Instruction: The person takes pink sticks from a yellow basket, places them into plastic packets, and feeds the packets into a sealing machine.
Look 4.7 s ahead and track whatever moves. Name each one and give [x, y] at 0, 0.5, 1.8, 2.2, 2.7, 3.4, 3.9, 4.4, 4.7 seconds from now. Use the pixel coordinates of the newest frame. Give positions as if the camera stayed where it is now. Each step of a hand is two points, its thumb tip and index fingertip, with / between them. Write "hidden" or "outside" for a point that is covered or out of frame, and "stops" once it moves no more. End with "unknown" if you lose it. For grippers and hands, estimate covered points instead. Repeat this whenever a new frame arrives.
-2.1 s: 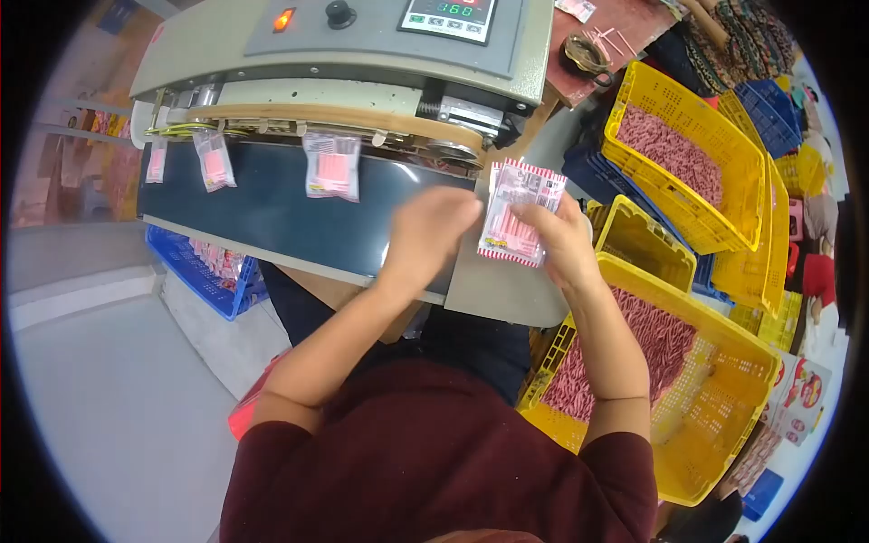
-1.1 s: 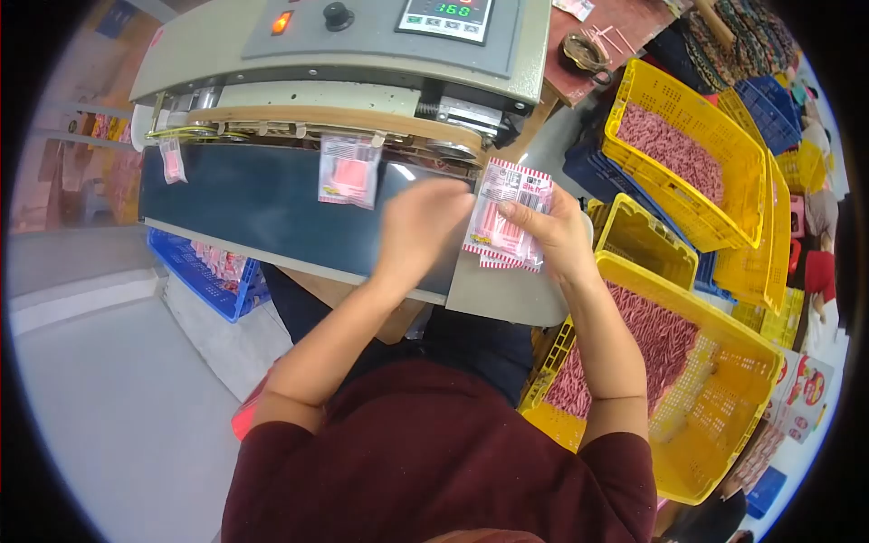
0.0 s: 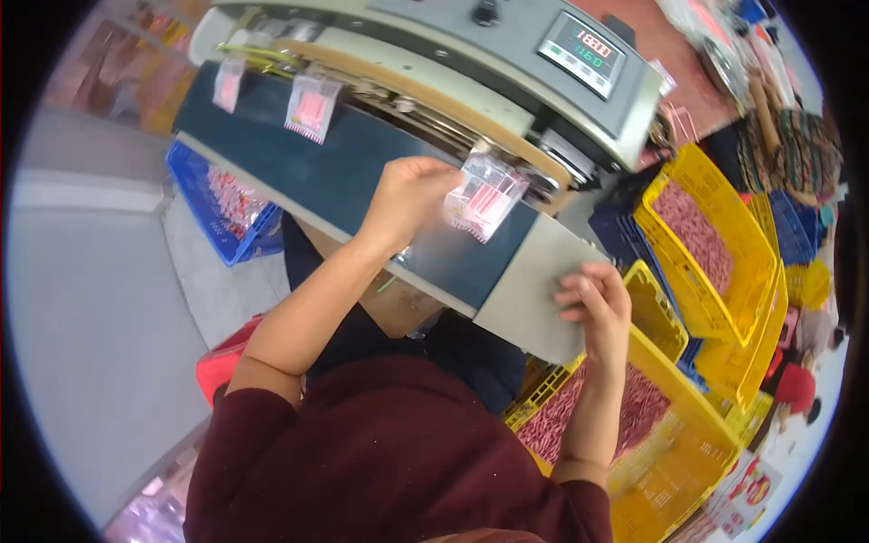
packet of pink sticks: [312, 106] [240, 79] hidden hidden hidden hidden hidden hidden hidden
packet of pink sticks: [485, 197] [375, 128] [375, 128] hidden hidden hidden hidden hidden hidden
left hand: [460, 176]/[463, 180] [247, 82]/[223, 70] [152, 114]/[147, 111] [386, 341]/[407, 318] [546, 412]/[558, 390] [559, 385]/[564, 368] [554, 370]/[556, 355] [554, 360]/[557, 347] [557, 362]/[560, 350]
right hand: [584, 282]/[583, 268] [611, 322]/[614, 309] [590, 323]/[594, 315] [662, 488]/[664, 493] [633, 459]/[646, 455] [632, 451]/[646, 443] [668, 422]/[670, 426] [671, 424]/[673, 430] [650, 438]/[651, 436]

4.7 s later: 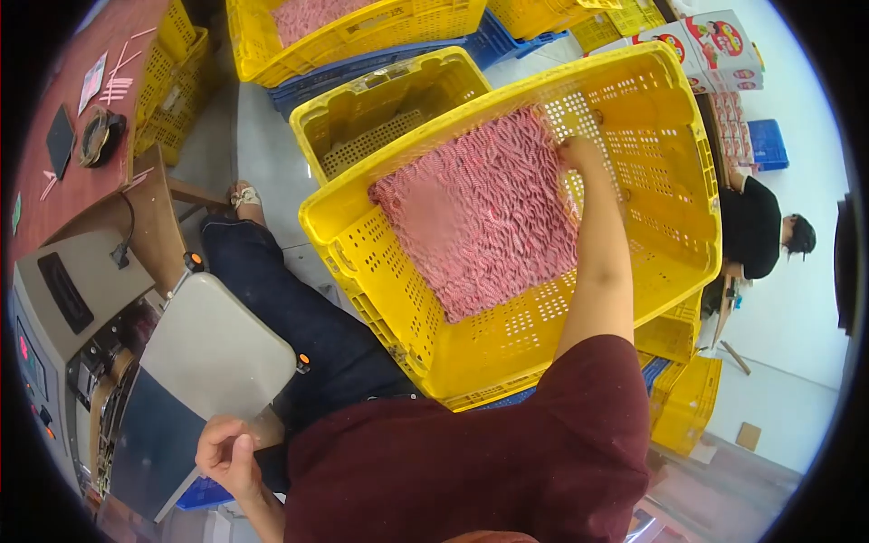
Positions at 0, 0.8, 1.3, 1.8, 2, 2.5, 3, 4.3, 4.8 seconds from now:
stack of pink stick packets: hidden hidden hidden hidden hidden hidden hidden [163, 475] [179, 417]
left hand: [243, 437]/[233, 426] [235, 438]/[227, 425] [236, 439]/[226, 429] [234, 438]/[225, 430] [227, 429]/[220, 423] [236, 444]/[232, 437] [218, 456]/[214, 450] [193, 492]/[157, 463] [191, 446]/[161, 422]
right hand: [564, 152]/[564, 147] [541, 162]/[560, 140] [554, 152]/[572, 130] [559, 135]/[559, 125] [552, 143]/[559, 128] [568, 137]/[567, 131] [616, 148]/[615, 143] [187, 499]/[144, 437] [201, 431]/[160, 390]

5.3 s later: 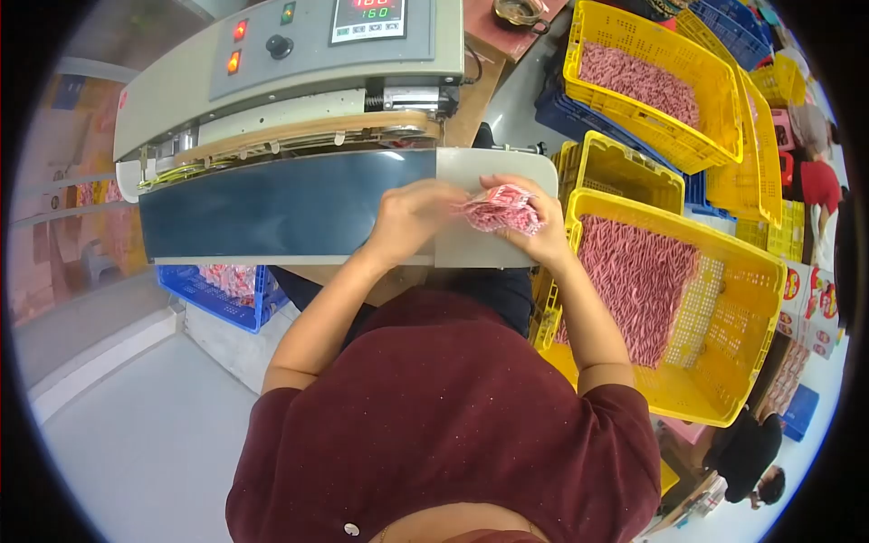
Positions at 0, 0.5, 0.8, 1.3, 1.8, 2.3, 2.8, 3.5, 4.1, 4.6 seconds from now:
stack of pink stick packets: [500, 209] [486, 174] [497, 201] [500, 201] [489, 168] [472, 165] [489, 168] [484, 165] [490, 163] [480, 163]
packet of pink sticks: hidden hidden hidden hidden [423, 160] [298, 174] [298, 174] [298, 174] hidden hidden
packet of pink sticks: hidden hidden hidden hidden hidden hidden [415, 165] [248, 180] stops
packet of pink sticks: hidden hidden hidden hidden hidden hidden hidden [381, 166] [245, 181] [245, 181]
packet of pink sticks: hidden hidden hidden hidden hidden hidden hidden hidden [407, 163] [283, 175]
left hand: [451, 211]/[459, 196] [438, 181]/[437, 177] [458, 227]/[446, 170] [458, 204]/[460, 189] [396, 163]/[399, 163] [431, 158]/[432, 160] [389, 166]/[390, 165] [352, 168]/[354, 168] [378, 163]/[382, 164] [429, 156]/[431, 158]
right hand: [489, 226]/[495, 177] [483, 196]/[490, 164] [494, 215]/[499, 185] [489, 220]/[493, 179] [483, 176]/[481, 154] [466, 171]/[467, 149] [482, 174]/[480, 152] [480, 170]/[476, 151] [488, 162]/[481, 150] [480, 162]/[473, 147]

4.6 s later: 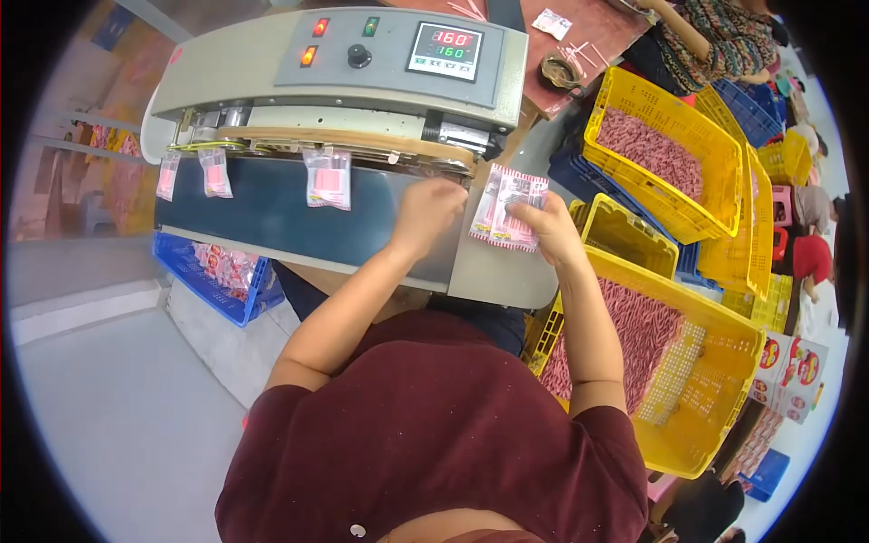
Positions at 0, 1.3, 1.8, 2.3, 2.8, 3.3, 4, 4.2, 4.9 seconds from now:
stack of pink stick packets: hidden hidden hidden hidden [678, 339] [603, 302] [501, 252] [522, 249] [508, 214]
packet of pink sticks: hidden [459, 204] [518, 226] [518, 226] hidden hidden hidden hidden hidden
left hand: [466, 193]/[466, 195] [385, 189]/[387, 185] [365, 188]/[362, 187] [404, 198]/[402, 194] [403, 193]/[401, 193] [590, 317]/[615, 253] [467, 251]/[478, 231] [476, 249]/[488, 230] [468, 202]/[468, 205]
right hand: [510, 207]/[505, 193] [528, 259]/[522, 251] [677, 348]/[689, 352] [678, 324]/[689, 322] [692, 335]/[694, 334] [618, 312]/[618, 285] [503, 255]/[507, 226] [509, 257]/[512, 226] [511, 220]/[515, 199]

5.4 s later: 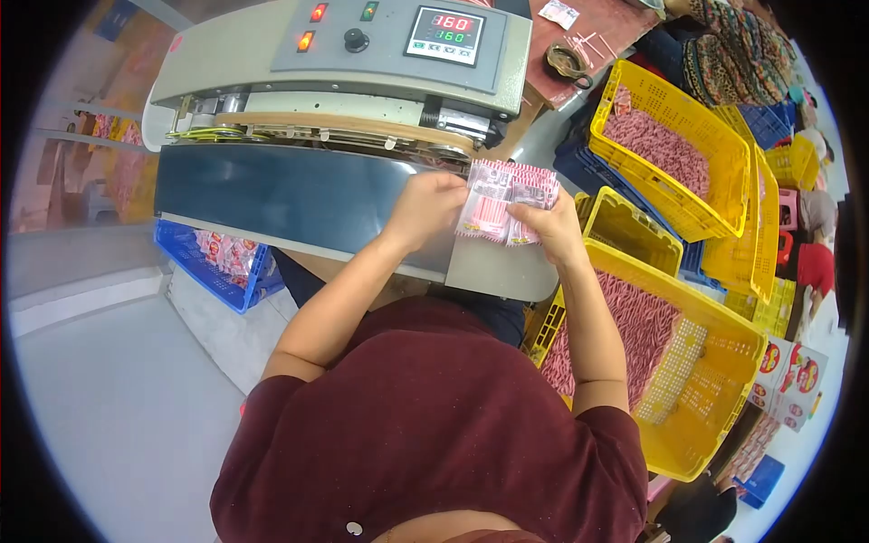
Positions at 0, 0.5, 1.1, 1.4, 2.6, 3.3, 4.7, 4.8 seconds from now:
stack of pink stick packets: [508, 202] [511, 201] [511, 198] [520, 194] [506, 202] [524, 217] [510, 232] [494, 218]
packet of pink sticks: hidden [395, 172] [262, 157] [262, 157] hidden hidden hidden hidden
packet of pink sticks: hidden hidden [390, 173] [327, 165] [327, 165] hidden hidden hidden
packet of pink sticks: hidden hidden hidden [474, 186] [229, 157] hidden hidden hidden
packet of pink sticks: hidden hidden hidden hidden hidden [226, 167] [503, 192] [476, 178]
left hand: [467, 188]/[471, 191] [382, 176]/[385, 175] [378, 178]/[378, 179] [461, 180]/[459, 180] [443, 194]/[441, 190] [228, 179]/[211, 178] [484, 194]/[480, 197] [464, 182]/[460, 184]
right hand: [513, 207]/[517, 183] [516, 203]/[515, 180] [512, 199]/[508, 181] [514, 193]/[508, 178] [505, 195]/[500, 185] [520, 210]/[518, 195] [500, 226]/[497, 215] [493, 216]/[488, 206]

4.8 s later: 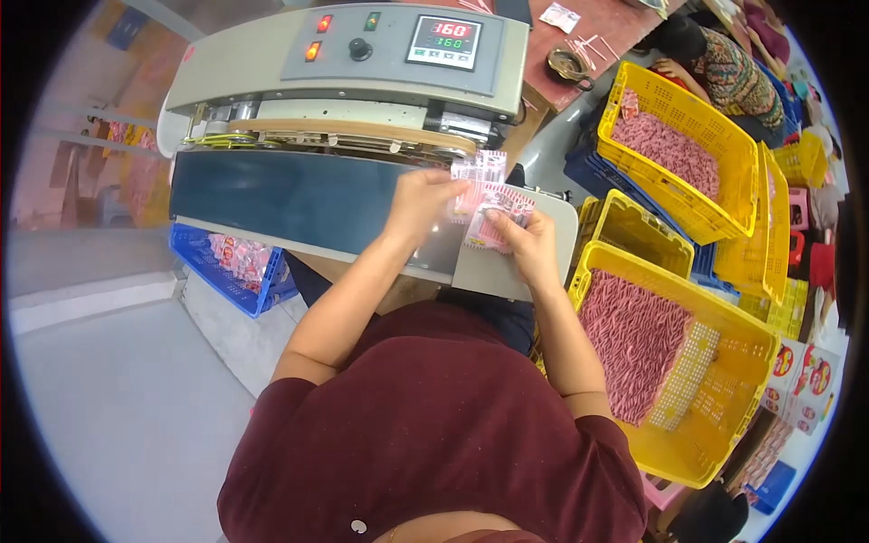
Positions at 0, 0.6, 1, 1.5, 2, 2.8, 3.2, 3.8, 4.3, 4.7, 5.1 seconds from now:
stack of pink stick packets: hidden hidden hidden hidden hidden [655, 413] [685, 397] [531, 228] [531, 231] [514, 227] [510, 209]
packet of pink sticks: [475, 176] [339, 181] [339, 181] [339, 181] hidden hidden hidden hidden hidden hidden hidden
packet of pink sticks: hidden [492, 203] [544, 210] [545, 243] [545, 243] hidden hidden hidden hidden hidden hidden
left hand: [468, 183]/[464, 186] [471, 195]/[471, 196] [393, 174]/[395, 173] [309, 177]/[304, 175] [338, 170]/[334, 165] [356, 188]/[353, 180] [365, 192]/[362, 181] [526, 243]/[529, 200] [503, 241]/[505, 205] [484, 232]/[486, 213] [471, 197]/[470, 197]
right hand: [497, 216]/[491, 207] [497, 193]/[491, 188] [554, 285]/[547, 278] [645, 407]/[659, 404] [646, 403]/[663, 399] [659, 402]/[663, 404] [688, 397]/[689, 394] [540, 218]/[542, 187] [514, 255]/[558, 197] [499, 251]/[518, 211] [509, 218]/[519, 195]

